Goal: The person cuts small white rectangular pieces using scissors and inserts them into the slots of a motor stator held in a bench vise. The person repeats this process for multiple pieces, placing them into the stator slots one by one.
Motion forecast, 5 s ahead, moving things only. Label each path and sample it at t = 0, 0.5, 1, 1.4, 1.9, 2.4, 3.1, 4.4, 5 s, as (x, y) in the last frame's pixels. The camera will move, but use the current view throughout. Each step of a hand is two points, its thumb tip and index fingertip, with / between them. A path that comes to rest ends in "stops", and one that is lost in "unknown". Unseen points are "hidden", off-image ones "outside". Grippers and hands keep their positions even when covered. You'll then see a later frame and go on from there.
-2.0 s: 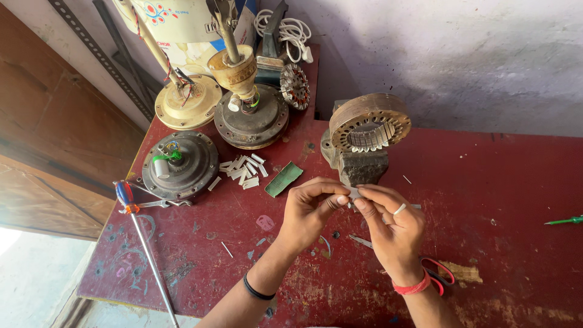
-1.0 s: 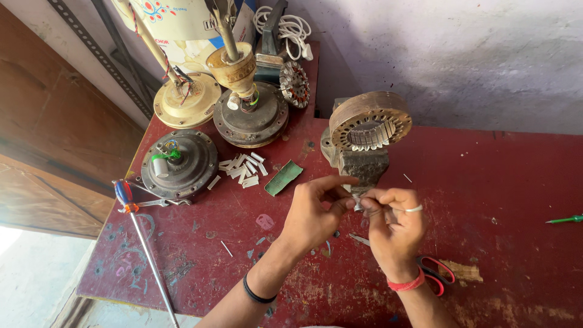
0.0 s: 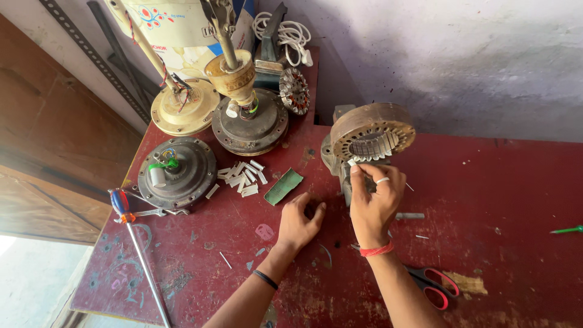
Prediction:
red and black scissors: (412, 276) (412, 276) (412, 276) (412, 276) (412, 276) (412, 276) (412, 276) (400, 265) (396, 264)
left hand: (323, 206)/(316, 202) (323, 208)/(320, 206) (324, 209)/(321, 206) (324, 208)/(320, 206) (323, 208)/(319, 207) (324, 208)/(320, 207) (322, 207)/(317, 206) (251, 200)/(243, 187) (249, 200)/(248, 199)
right hand: (353, 171)/(358, 169) (355, 166)/(360, 172) (345, 169)/(360, 167) (349, 169)/(357, 167) (354, 167)/(362, 168) (352, 162)/(365, 168) (350, 160)/(361, 147) (383, 257)/(383, 250) (381, 256)/(382, 250)

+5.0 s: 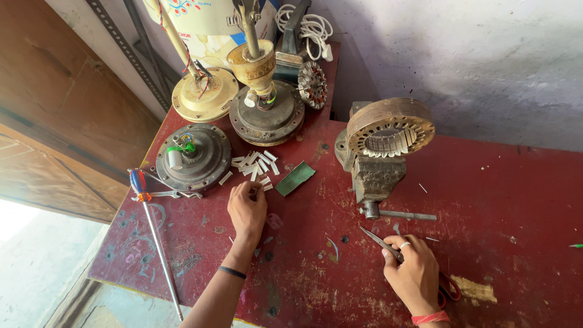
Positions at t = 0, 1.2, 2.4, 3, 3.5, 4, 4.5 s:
red and black scissors: (403, 260) (412, 266) (412, 266) (402, 259) (384, 248) (375, 240) (376, 240)
small white rectangular insulation piece: (263, 182) (316, 211) (319, 219) (322, 222) stops
left hand: (261, 186)/(259, 185) (317, 207)/(316, 209) (320, 220)/(319, 208) (320, 222)/(313, 213) (322, 217)/(309, 211) (329, 220)/(313, 211) (335, 220)/(314, 209)
right hand: (387, 251)/(389, 246) (351, 236)/(355, 225) (329, 218)/(329, 215) (375, 246)/(382, 231) (352, 236)/(349, 230) (354, 243)/(343, 222) (351, 239)/(343, 221)

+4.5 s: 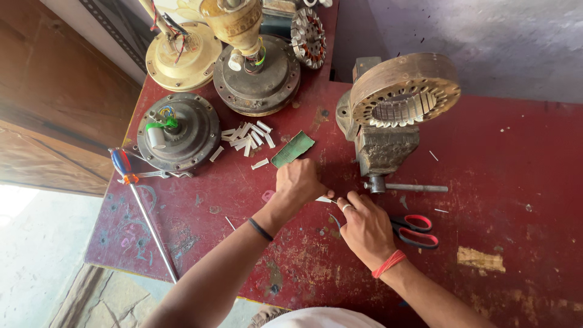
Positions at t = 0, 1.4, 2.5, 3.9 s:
red and black scissors: (379, 219) (377, 216) (409, 276) (399, 247)
left hand: (334, 198)/(311, 187) (331, 193)/(317, 181) (319, 191)/(321, 186) (324, 199)/(322, 189)
right hand: (352, 218)/(343, 199) (352, 214)/(340, 196) (374, 305)/(359, 311) (359, 231)/(361, 230)

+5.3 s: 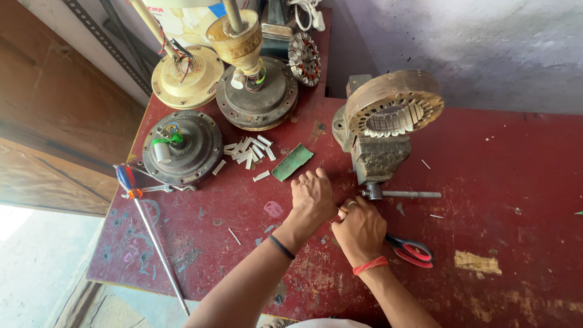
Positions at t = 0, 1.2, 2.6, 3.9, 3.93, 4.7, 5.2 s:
red and black scissors: (383, 237) (377, 242) (402, 251) (389, 241) (390, 243) (393, 244) (386, 221)
left hand: (339, 213)/(315, 180) (333, 203)/(314, 174) (321, 211)/(328, 202) (331, 203)/(326, 182) (332, 204)/(326, 184) (331, 211)/(312, 179) (339, 205)/(318, 172)
right hand: (343, 217)/(346, 211) (340, 206)/(341, 207) (359, 226)/(352, 217) (352, 227)/(340, 210) (352, 228)/(341, 212) (350, 212)/(355, 213) (347, 209)/(349, 211)

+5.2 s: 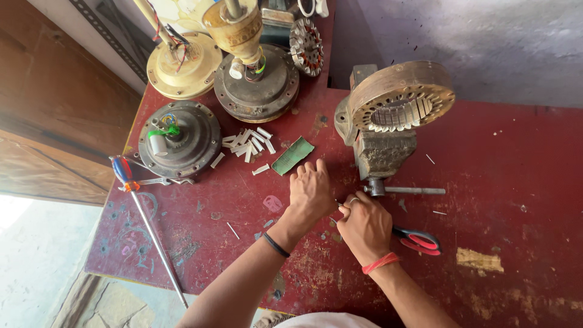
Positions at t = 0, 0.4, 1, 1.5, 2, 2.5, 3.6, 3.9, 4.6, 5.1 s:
red and black scissors: (388, 229) (389, 240) (463, 280) stops
small white rectangular insulation piece: (333, 202) (336, 202) (328, 206) (340, 218) (372, 193) (381, 191) (388, 189) (389, 189) (375, 169) (379, 174)
left hand: (338, 203)/(317, 168) (340, 212)/(322, 175) (326, 215)/(317, 199) (341, 218)/(337, 211) (362, 194)/(364, 189) (369, 196)/(373, 185) (391, 205)/(389, 196) (386, 201)/(379, 205) (369, 179)/(374, 183) (366, 176)/(370, 171)
right hand: (347, 207)/(349, 209) (346, 209)/(348, 211) (373, 229)/(376, 216) (347, 225)/(346, 212) (374, 206)/(375, 184) (388, 199)/(388, 182) (398, 194)/(395, 194) (398, 194)/(393, 195) (373, 201)/(385, 174) (385, 187)/(387, 170)

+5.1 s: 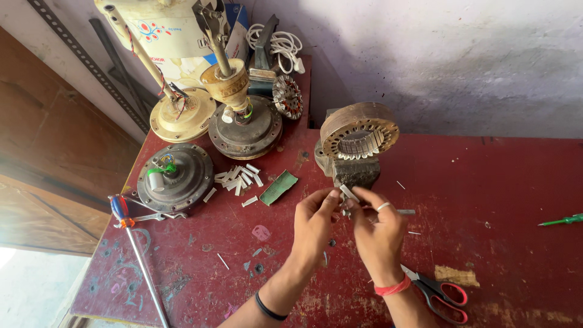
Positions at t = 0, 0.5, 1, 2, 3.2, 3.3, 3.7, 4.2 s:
small white rectangular insulation piece: (348, 192) (344, 190) (340, 190) (341, 154) (339, 152) (338, 152) (338, 152) (338, 160)
left hand: (336, 194)/(342, 191) (334, 186)/(340, 183) (330, 186)/(339, 182) (314, 191)/(306, 197) (317, 194)/(310, 195) stops
right hand: (354, 203)/(354, 188) (347, 200)/(354, 183) (340, 197)/(342, 188) (340, 160)/(346, 163) (336, 159)/(341, 160) (336, 159)/(342, 159) (338, 154)/(343, 158) (326, 166)/(343, 162)

